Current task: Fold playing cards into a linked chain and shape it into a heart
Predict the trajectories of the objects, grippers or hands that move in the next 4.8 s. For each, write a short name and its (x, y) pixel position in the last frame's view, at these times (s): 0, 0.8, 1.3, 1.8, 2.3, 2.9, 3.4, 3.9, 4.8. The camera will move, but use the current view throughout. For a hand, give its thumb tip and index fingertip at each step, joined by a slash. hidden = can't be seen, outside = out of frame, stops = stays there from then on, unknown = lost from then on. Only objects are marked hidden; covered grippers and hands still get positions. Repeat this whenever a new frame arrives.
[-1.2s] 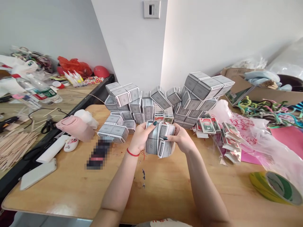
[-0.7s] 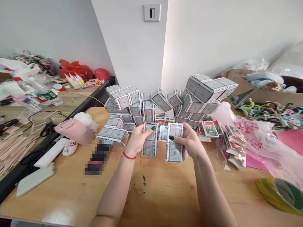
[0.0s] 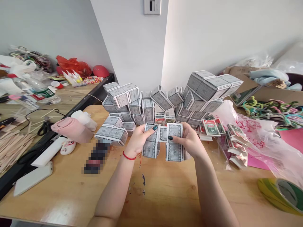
folded playing-card cube: (151, 141) (151, 141) (152, 143) (156, 143) (160, 137) (152, 133) (153, 135) (153, 135) hidden
left hand: (156, 129)/(158, 128) (159, 134)/(159, 129) (162, 137)/(161, 129) (163, 136)/(163, 127) (167, 143)/(166, 129) (160, 135)/(158, 126) (156, 134)/(156, 128) (157, 134)/(155, 129) unknown
right hand: (173, 138)/(176, 128) (171, 139)/(175, 130) (170, 139)/(174, 130) (170, 138)/(173, 129) (175, 132)/(174, 126) (163, 150)/(160, 131) (160, 150)/(160, 136) (159, 148)/(159, 136) (159, 149)/(161, 130)

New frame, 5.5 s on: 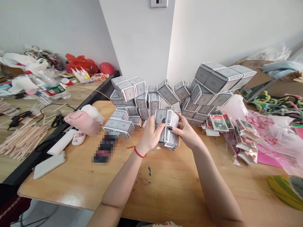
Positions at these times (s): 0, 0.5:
folded playing-card cube: (163, 124) (165, 131)
left hand: (164, 123)/(163, 117) (149, 116)/(149, 114)

